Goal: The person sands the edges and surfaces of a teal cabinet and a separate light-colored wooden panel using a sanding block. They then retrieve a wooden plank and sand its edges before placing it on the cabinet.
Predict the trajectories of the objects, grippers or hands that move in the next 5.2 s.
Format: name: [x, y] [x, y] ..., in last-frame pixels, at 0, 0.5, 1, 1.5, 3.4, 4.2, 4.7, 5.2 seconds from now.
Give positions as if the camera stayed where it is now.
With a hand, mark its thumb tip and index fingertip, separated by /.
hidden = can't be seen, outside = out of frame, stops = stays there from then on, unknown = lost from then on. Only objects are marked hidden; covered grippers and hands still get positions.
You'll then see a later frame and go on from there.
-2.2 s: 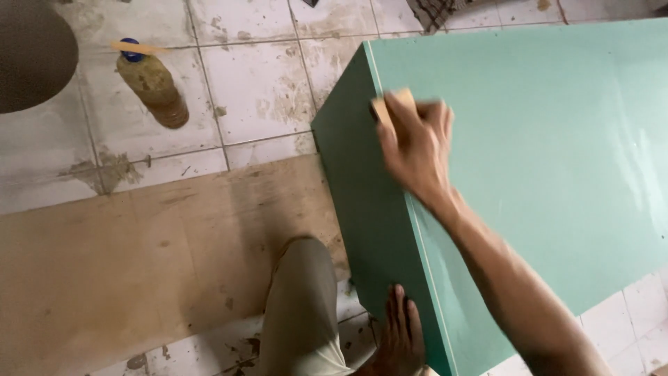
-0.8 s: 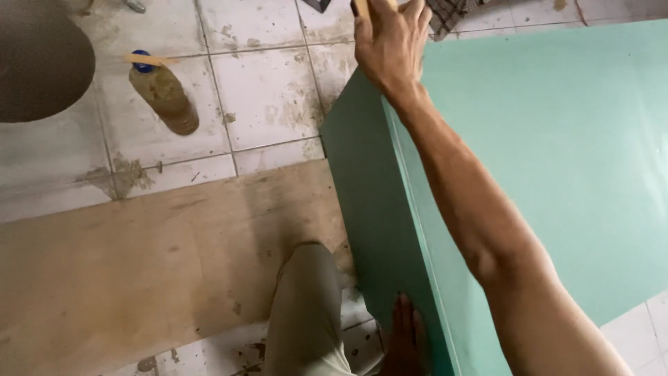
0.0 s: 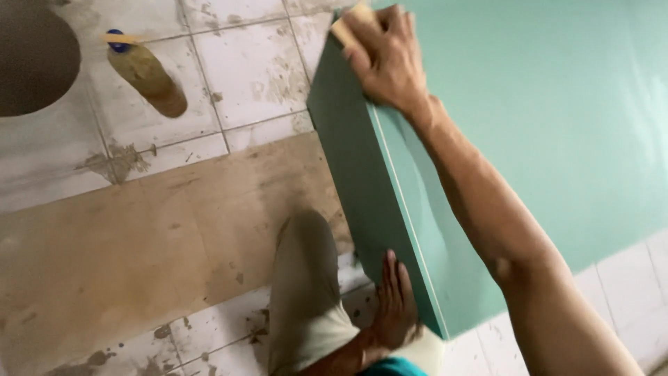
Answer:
wooden sanding block: [355, 25] [446, 309] [432, 238] [438, 250] hidden [463, 325] [452, 338] [491, 339]
left hand: [430, 313]/[404, 269] [420, 319]/[404, 272] [431, 310]/[404, 273] [437, 311]/[408, 274] [430, 309]/[398, 270] [421, 308]/[402, 268] [412, 327]/[408, 278] [485, 219]/[483, 181]
right hand: [351, 47]/[352, 12] [429, 326]/[433, 295] [410, 254]/[421, 231] [422, 270]/[431, 237] unknown

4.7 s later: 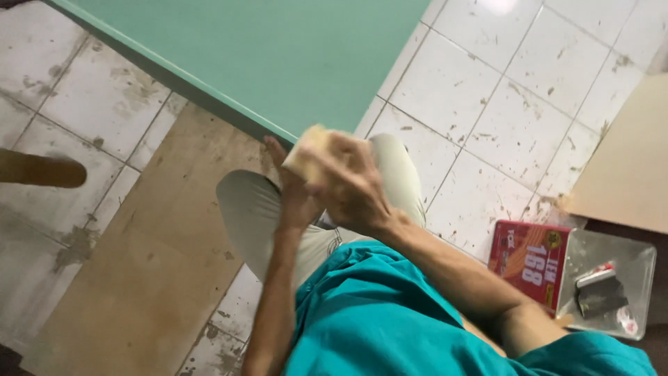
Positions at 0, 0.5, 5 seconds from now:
wooden sanding block: [311, 155] [280, 112] [654, 254]
left hand: [327, 180]/[266, 142] [276, 34]/[236, 1] [270, 34]/[238, 10]
right hand: [319, 176]/[311, 155] [369, 121]/[373, 106] unknown

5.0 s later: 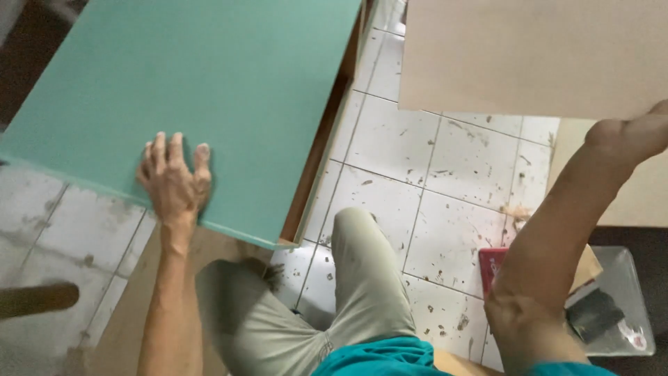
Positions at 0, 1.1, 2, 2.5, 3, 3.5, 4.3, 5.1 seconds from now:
wooden sanding block: [584, 267] [584, 267] [552, 238] [303, 60] outside outside [313, 10] [251, 8]
thin panel with one pale face and one wood-grain face: hidden [212, 115] [218, 107] [176, 114] [154, 97] [164, 96] [165, 103] [157, 101]
left hand: [205, 149]/[181, 135] [216, 154]/[186, 130] [228, 158]/[186, 139] [205, 145]/[158, 122] [212, 141]/[138, 113] [211, 140]/[148, 122] [205, 158]/[162, 138] [204, 153]/[160, 135]

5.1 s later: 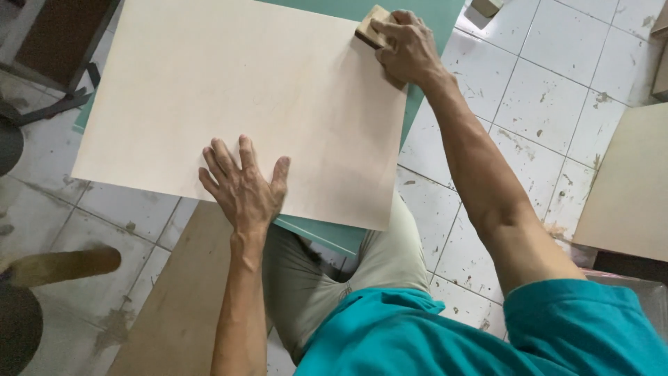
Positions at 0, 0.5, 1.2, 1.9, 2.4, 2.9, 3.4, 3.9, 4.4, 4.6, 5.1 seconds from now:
wooden sanding block: [377, 28] [374, 103] [432, 145] [495, 208] [463, 202] [447, 196] [417, 219] [466, 53] [449, 92] [413, 182] [392, 234]
thin panel with one pale face and one wood-grain face: [245, 104] [252, 108] [280, 113] [302, 125] [286, 116] [324, 114] [327, 102] [329, 98] [314, 111] [309, 110] [309, 115]
left hand: [287, 161]/[244, 138] [281, 163]/[245, 141] [202, 196]/[189, 201] [163, 218]/[171, 218] [327, 258]/[332, 264] [350, 262]/[353, 277] [355, 138]/[325, 104] [366, 146]/[344, 104] stops
right hand: [382, 56]/[374, 30] [384, 117]/[376, 102] [415, 148]/[437, 122] [497, 204]/[502, 200] [458, 189]/[465, 185] [449, 184]/[451, 177] [415, 210]/[426, 187] [466, 43]/[466, 36] [451, 85]/[459, 70] [414, 182]/[424, 162] [381, 266]/[396, 238]

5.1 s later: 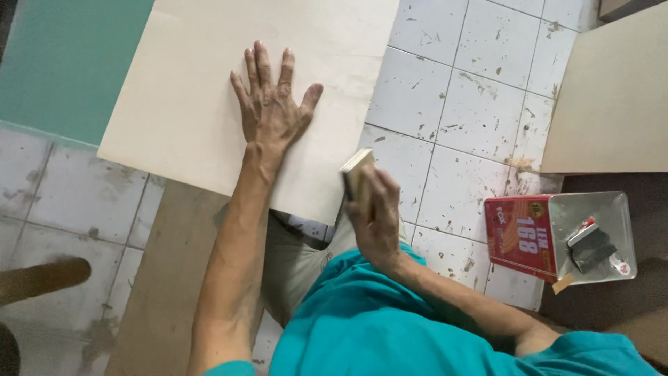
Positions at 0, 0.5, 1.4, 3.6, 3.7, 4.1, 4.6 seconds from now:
wooden sanding block: [357, 175] outside [478, 128] [587, 227] stops
thin panel with one pale face and one wood-grain face: [250, 65] [263, 52] [295, 64] hidden outside outside [309, 1]
left hand: [318, 85]/[286, 47] [314, 81]/[289, 53] [333, 141]/[309, 101] [91, 260]/[89, 243] [129, 262]/[136, 223] [190, 214]/[189, 202] [220, 211]/[208, 204]
right hand: [351, 209]/[362, 179] outside [456, 169]/[452, 135] unknown

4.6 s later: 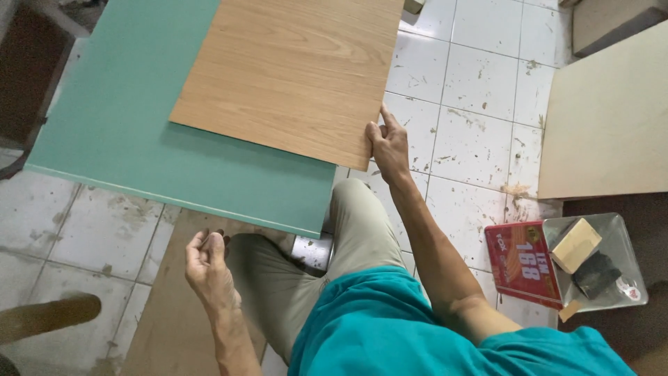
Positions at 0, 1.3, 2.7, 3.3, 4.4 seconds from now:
thin panel with one pale face and one wood-grain face: [292, 57] [257, 127] [271, 150] [215, 105] [250, 44]
left hand: [214, 236]/[204, 231] [216, 274]/[214, 277] [242, 237]/[239, 230] [154, 222]/[174, 198] [188, 227]/[203, 201]
right hand: [371, 124]/[380, 99] [383, 149]/[379, 135] [417, 146]/[428, 136] [303, 160]/[276, 138] [301, 63]/[280, 43]

